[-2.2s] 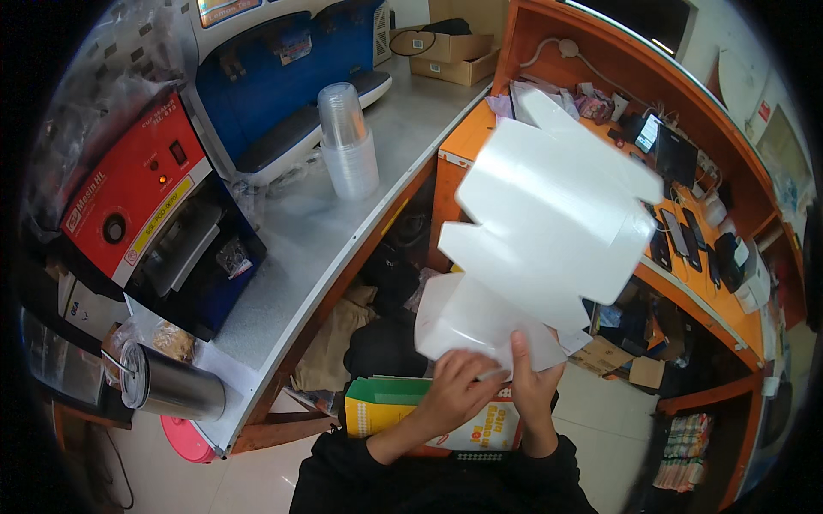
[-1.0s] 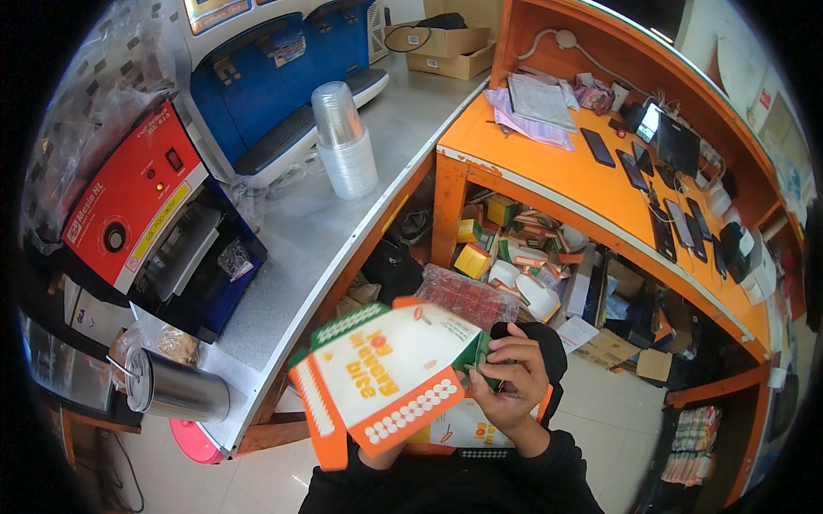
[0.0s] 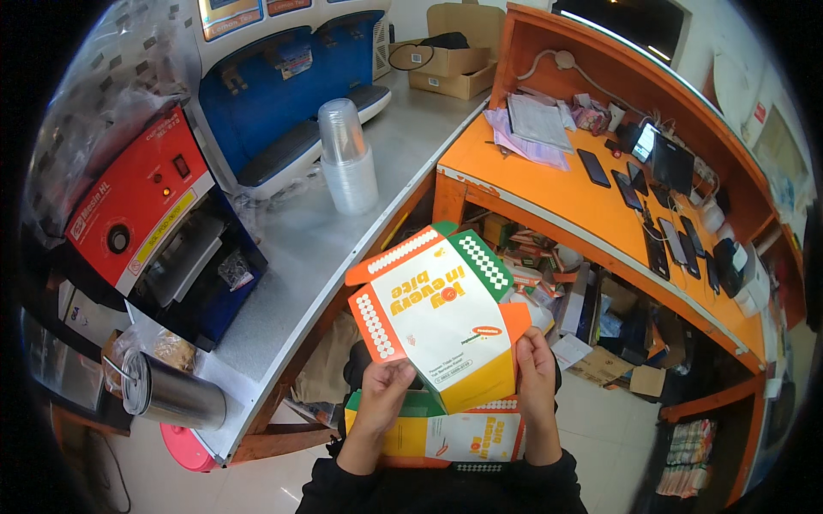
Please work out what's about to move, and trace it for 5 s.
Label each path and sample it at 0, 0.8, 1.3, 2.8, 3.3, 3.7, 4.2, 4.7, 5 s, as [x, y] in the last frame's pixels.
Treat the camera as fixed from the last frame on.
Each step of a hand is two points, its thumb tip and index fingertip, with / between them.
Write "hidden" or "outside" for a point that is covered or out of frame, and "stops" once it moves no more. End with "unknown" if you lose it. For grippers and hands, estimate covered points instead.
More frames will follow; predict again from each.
folded printed paper food box: [437, 321] [423, 334] [424, 348] [460, 348] [446, 347] [440, 363] [447, 390] [435, 360] [425, 360]
left hand: [410, 369]/[413, 345] [412, 375]/[411, 350] [410, 387]/[415, 362] [445, 348]/[442, 345] [463, 388]/[460, 382] [443, 412]/[427, 414] [467, 409]/[462, 403] [451, 363]/[436, 358] [448, 363]/[446, 357]
right hand: [519, 339]/[509, 328] [494, 400]/[507, 395] [485, 409]/[486, 397] [489, 361]/[500, 355] [473, 391]/[480, 382] [433, 422]/[433, 403] [485, 344]/[481, 333] [485, 372]/[485, 363] [474, 363]/[480, 361]

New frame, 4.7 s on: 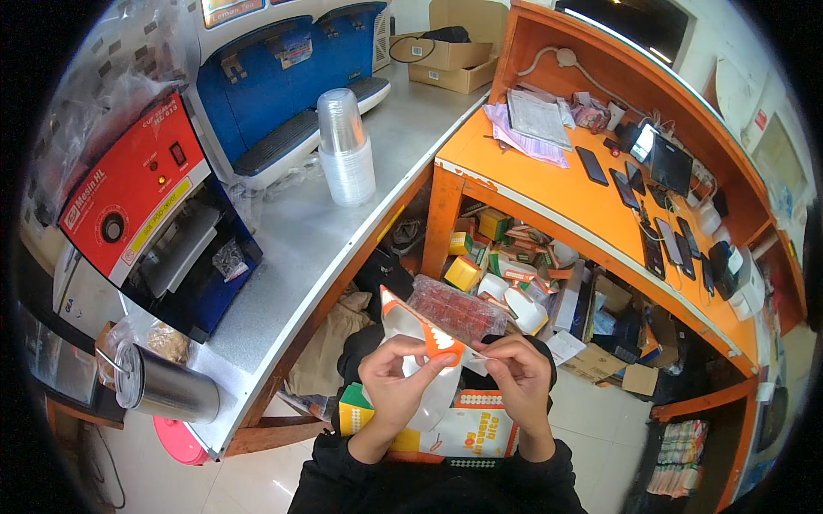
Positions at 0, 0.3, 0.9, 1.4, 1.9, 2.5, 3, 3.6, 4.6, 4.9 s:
folded printed paper food box: [431, 353] [421, 354] [405, 332] [439, 353] [501, 310] hidden hidden hidden hidden hidden
stack of flat printed box blanks: [437, 432] [437, 432] [437, 432] [437, 432] [437, 432] [431, 426] [398, 435] [417, 433] [715, 368] [628, 377]
flat printed box blank: hidden hidden hidden hidden hidden hidden hidden hidden [408, 395] [437, 370]
left hand: [447, 357]/[433, 351] [444, 356]/[443, 351] [450, 358]/[447, 342] [488, 376]/[488, 368] [419, 390]/[418, 374] [367, 426]/[362, 419] [376, 437]/[359, 425] [370, 443]/[385, 437] [365, 331]/[359, 343] [371, 298]/[366, 313]
right hand: [481, 366]/[481, 358] [470, 357]/[476, 355] [429, 385]/[452, 338] [492, 355]/[508, 311] [539, 297]/[536, 290] [504, 345]/[502, 320] [422, 445]/[421, 434] [461, 422]/[457, 404] unknown

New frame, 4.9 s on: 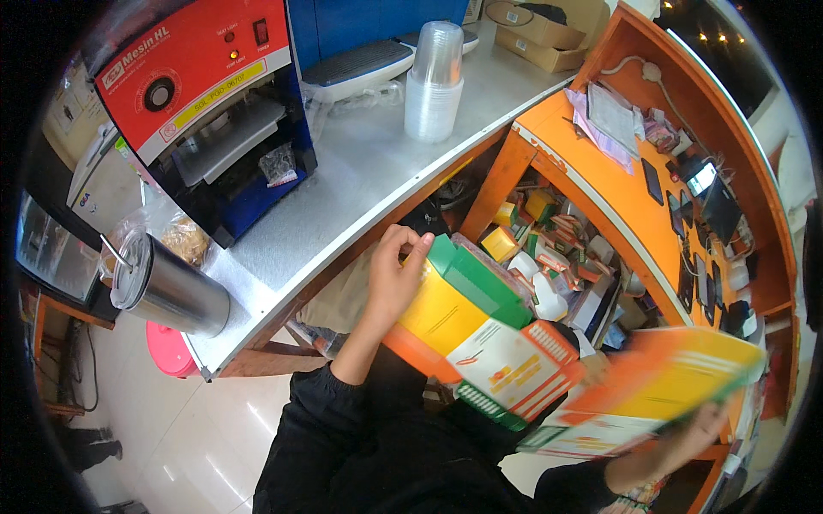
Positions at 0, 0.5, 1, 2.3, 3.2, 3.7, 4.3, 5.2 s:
stack of flat printed box blanks: [643, 392] [458, 395] [474, 400] stops
flat printed box blank: [476, 332] [498, 320] [530, 309] [511, 322] [478, 331] stops
left hand: [429, 239]/[417, 254] [379, 244]/[383, 265] [422, 347]/[406, 341] [474, 370]/[468, 365] [474, 385]/[471, 377] [470, 383]/[465, 378] [466, 380]/[461, 376] [459, 389]/[455, 377]
right hand: [702, 396]/[719, 380] [469, 386]/[460, 376] [591, 334]/[587, 324] [499, 391]/[537, 380] [483, 385]/[492, 372] [475, 387]/[487, 372] [469, 389]/[478, 378] [468, 390]/[476, 378]

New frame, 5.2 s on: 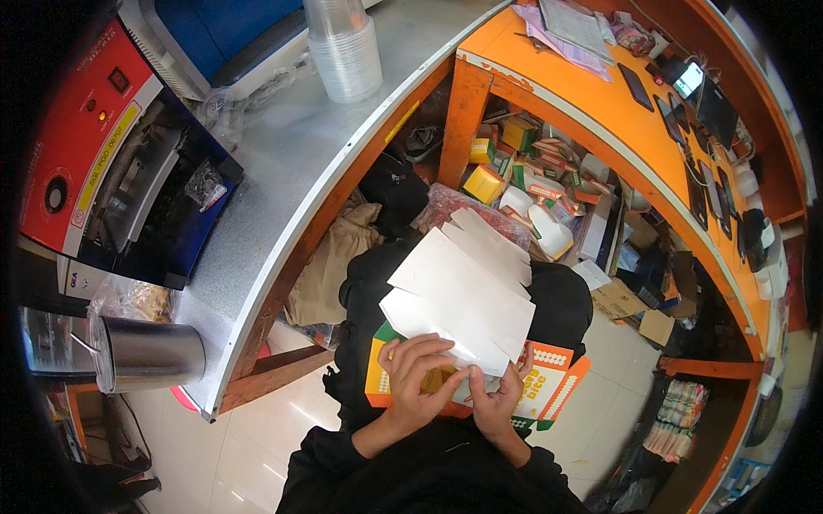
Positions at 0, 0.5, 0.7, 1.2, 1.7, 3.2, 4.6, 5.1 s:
flat printed box blank: hidden hidden hidden hidden hidden [621, 328] [461, 390] [461, 390]
flat printed box blank: [463, 296] [464, 294] [462, 292] [462, 289] [462, 289] [392, 295] [519, 277] [510, 282]
left hand: [458, 370]/[449, 360] [459, 366]/[456, 351] [457, 365]/[455, 354] [458, 356]/[450, 350] [450, 354]/[442, 348] [236, 310]/[249, 291] [480, 337]/[487, 332] [474, 324]/[485, 319]
right hand: [471, 367]/[477, 352] [466, 368]/[476, 353] [465, 369]/[474, 355] [462, 369]/[469, 356] [458, 374]/[467, 359] [707, 327]/[707, 316] [517, 364]/[531, 306] [533, 350]/[529, 304]

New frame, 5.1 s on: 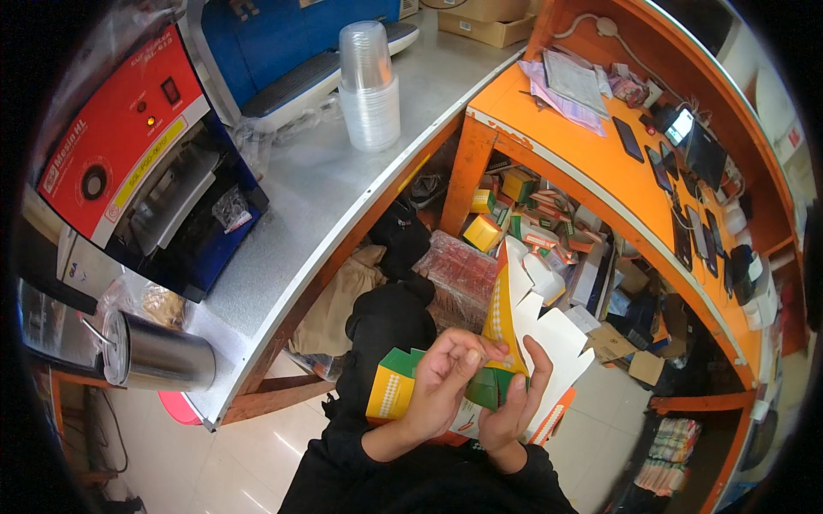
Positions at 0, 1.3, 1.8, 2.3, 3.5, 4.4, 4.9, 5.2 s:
flat printed box blank: [504, 319] [506, 341] [551, 308] [476, 340] [481, 345] [436, 304] [344, 287] [416, 352]
flat printed box blank: [550, 341] [548, 341] [518, 329] [486, 316] [479, 327] [481, 334] [483, 318] [483, 310]
left hand: [473, 353]/[482, 350] [464, 349]/[471, 349] [406, 332]/[416, 325] [442, 341]/[440, 312] [469, 369]/[468, 351] [305, 312]/[291, 305] [226, 319]/[210, 304] [337, 317]/[269, 282]
right hand: [523, 377]/[520, 339] [529, 363]/[510, 348] [589, 356]/[570, 336] [496, 357]/[497, 340] [535, 348]/[539, 357] [610, 320]/[612, 305] [493, 297]/[494, 295] [507, 292]/[510, 288]

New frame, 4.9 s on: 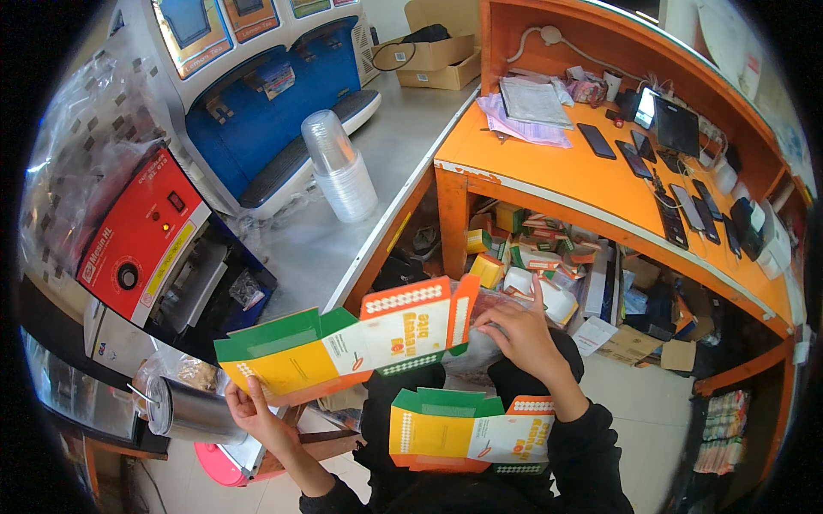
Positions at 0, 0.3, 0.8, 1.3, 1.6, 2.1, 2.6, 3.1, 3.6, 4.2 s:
flat printed box blank: [347, 343] [404, 386] [436, 403] [435, 395] [439, 393] [437, 390] [412, 387] [354, 341] [386, 341] [392, 312]
flat printed box blank: [473, 350] [471, 343] [467, 330] [462, 317] [468, 314] [477, 317] [582, 201] [543, 377] [453, 437] [453, 437]
left hand: [252, 379]/[238, 369] [337, 366]/[277, 343] [447, 345]/[431, 334] [454, 318]/[440, 315] [458, 316]/[444, 314] [456, 315]/[443, 314] [417, 317]/[403, 317] [314, 264]/[301, 270] [380, 272]/[350, 280] [505, 321]/[522, 307]
right hand: [483, 329]/[483, 327] [484, 323]/[485, 318] [491, 335]/[482, 334] [489, 311]/[486, 308] [484, 304]/[487, 300] [485, 291]/[486, 289] [684, 207]/[681, 204] [664, 345]/[657, 347] [572, 366]/[603, 342] [546, 330]/[560, 340]

